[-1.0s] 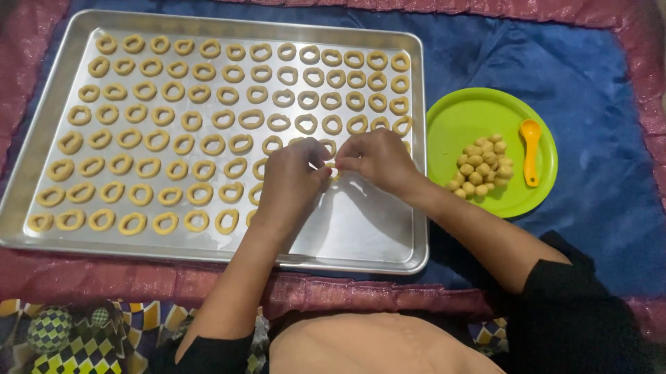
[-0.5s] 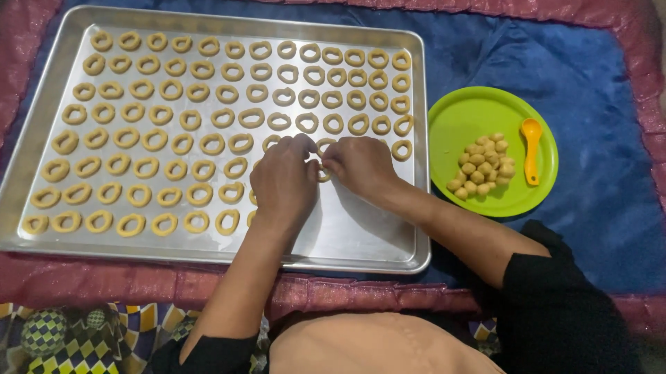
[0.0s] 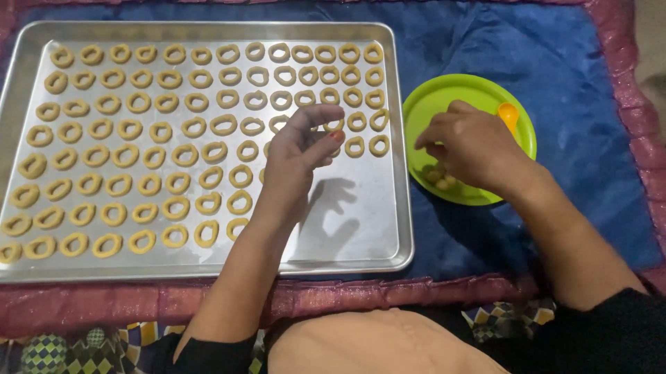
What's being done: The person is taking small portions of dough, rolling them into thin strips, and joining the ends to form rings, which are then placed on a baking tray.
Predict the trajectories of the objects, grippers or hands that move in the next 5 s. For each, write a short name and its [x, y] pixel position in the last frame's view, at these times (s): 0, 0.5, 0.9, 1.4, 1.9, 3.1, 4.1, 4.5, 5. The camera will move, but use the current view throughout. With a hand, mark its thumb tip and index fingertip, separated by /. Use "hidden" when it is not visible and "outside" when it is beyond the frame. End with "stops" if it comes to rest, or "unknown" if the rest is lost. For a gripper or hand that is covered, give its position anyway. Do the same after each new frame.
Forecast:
small piece of yellow dough: hidden [446, 156] [345, 149] [348, 154] [351, 159] [362, 151] [359, 158] [358, 160] hidden
left hand: [342, 134]/[336, 114] [409, 141]/[411, 122] [277, 108]/[348, 63] [275, 113]/[349, 67] [286, 106]/[374, 75] [287, 102]/[373, 73] [286, 103]/[370, 80] [294, 105]/[382, 84] [290, 104]/[374, 80]
right hand: [432, 150]/[427, 148] [432, 169]/[433, 159] [355, 221]/[346, 133] [335, 252]/[330, 164] [346, 236]/[350, 131] [358, 196]/[371, 99] [337, 263]/[315, 183] [356, 215]/[354, 113] [334, 259]/[320, 178]

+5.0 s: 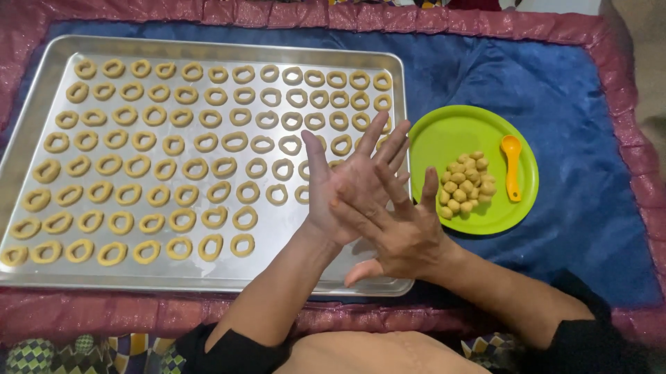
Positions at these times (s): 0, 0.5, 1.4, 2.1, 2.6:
right hand: [340, 284]/[331, 203] [343, 276]/[336, 186] [339, 295]/[328, 207] [339, 289]/[334, 199] [360, 247]/[362, 147]

